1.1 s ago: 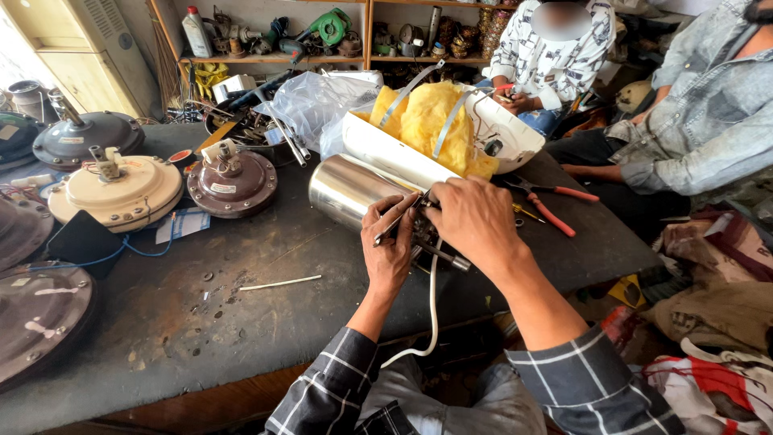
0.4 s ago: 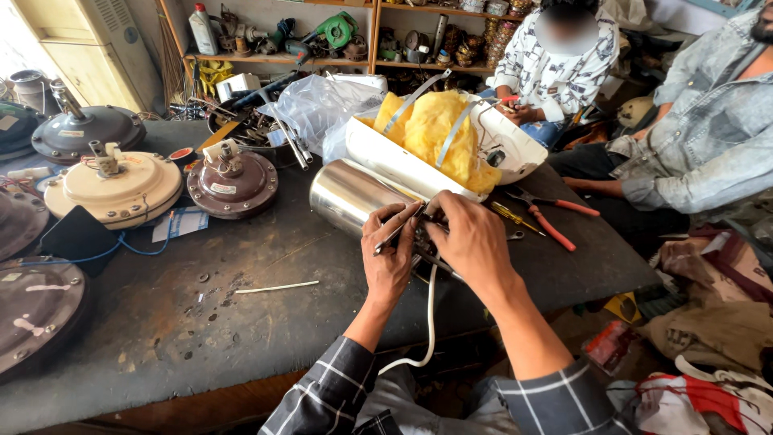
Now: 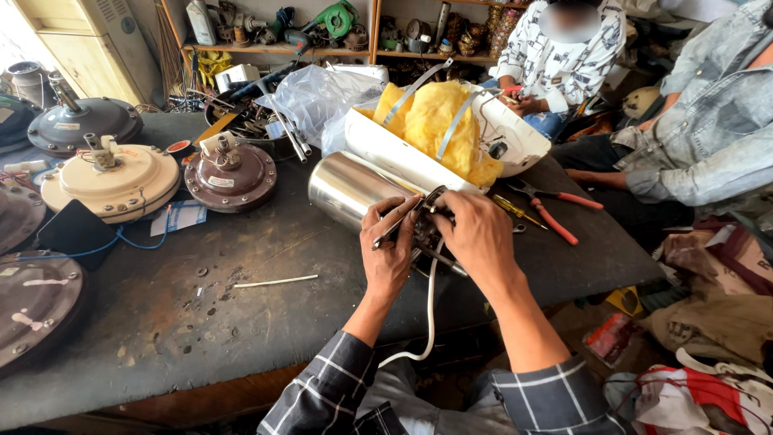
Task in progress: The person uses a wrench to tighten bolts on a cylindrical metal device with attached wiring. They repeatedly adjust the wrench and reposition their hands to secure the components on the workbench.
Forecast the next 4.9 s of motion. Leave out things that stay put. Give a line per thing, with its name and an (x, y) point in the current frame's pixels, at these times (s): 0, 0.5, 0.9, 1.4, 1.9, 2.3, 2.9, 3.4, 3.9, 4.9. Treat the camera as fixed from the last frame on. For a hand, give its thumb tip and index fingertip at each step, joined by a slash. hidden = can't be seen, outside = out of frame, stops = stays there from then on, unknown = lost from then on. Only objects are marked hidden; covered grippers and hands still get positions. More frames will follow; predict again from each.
dark metal wrench: (395, 226) (395, 226) (394, 226) (395, 225) (393, 228) (391, 227) (393, 226) (392, 227) (379, 222) (382, 229)
left hand: (415, 214)/(415, 196) (414, 215)/(415, 196) (415, 214)/(415, 196) (414, 213)/(414, 196) (413, 213)/(413, 196) (411, 213)/(412, 196) (413, 213)/(413, 196) (413, 213)/(412, 197) (391, 207)/(399, 188) (399, 211)/(410, 198)
right hand: (433, 214)/(442, 203) (430, 216)/(439, 202) (429, 214)/(438, 201) (438, 214)/(445, 203) (460, 206)/(453, 213) (451, 230)/(451, 219) (449, 227)/(453, 216) (465, 198)/(469, 187) (471, 209)/(470, 201) (428, 211)/(436, 199)

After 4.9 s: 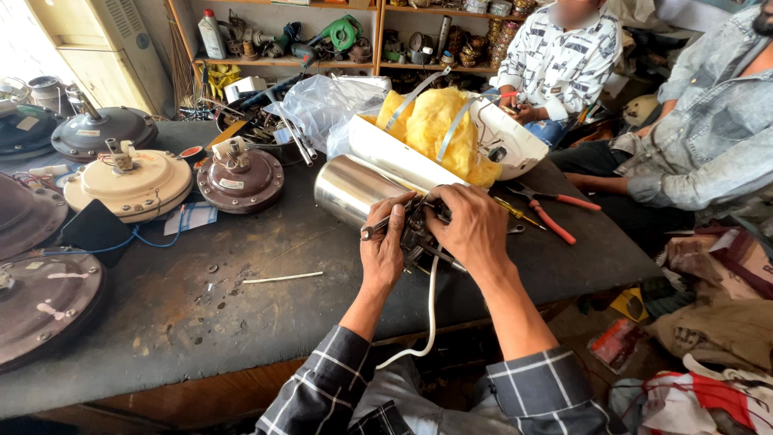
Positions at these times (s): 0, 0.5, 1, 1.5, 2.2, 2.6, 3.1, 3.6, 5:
stainless steel cylindrical tank with cord: (371, 199) (372, 203) (373, 202) (374, 203) (377, 204) (381, 206) (380, 211) (378, 212) (372, 216)
dark metal wrench: (384, 224) (384, 224) (384, 224) (378, 223) (370, 233) (386, 250) (401, 255) stops
silver combination wrench: (513, 230) (513, 230) (513, 230) (513, 230) (513, 230) (513, 230) (524, 216) (538, 198) (446, 186)
left hand: (400, 206)/(410, 195) (400, 208)/(412, 196) (399, 208)/(411, 197) (394, 208)/(407, 197) (396, 219)/(403, 206) (402, 228)/(401, 205) (416, 231)/(409, 205) (405, 234)/(398, 202) (407, 233)/(393, 194)
right hand: (428, 207)/(434, 196) (428, 208)/(437, 197) (426, 209)/(436, 197) (465, 206)/(472, 201) (481, 248)/(487, 239) (487, 244)/(491, 235) (510, 240)/(495, 225) (542, 192)/(544, 187) (447, 173)/(461, 143)

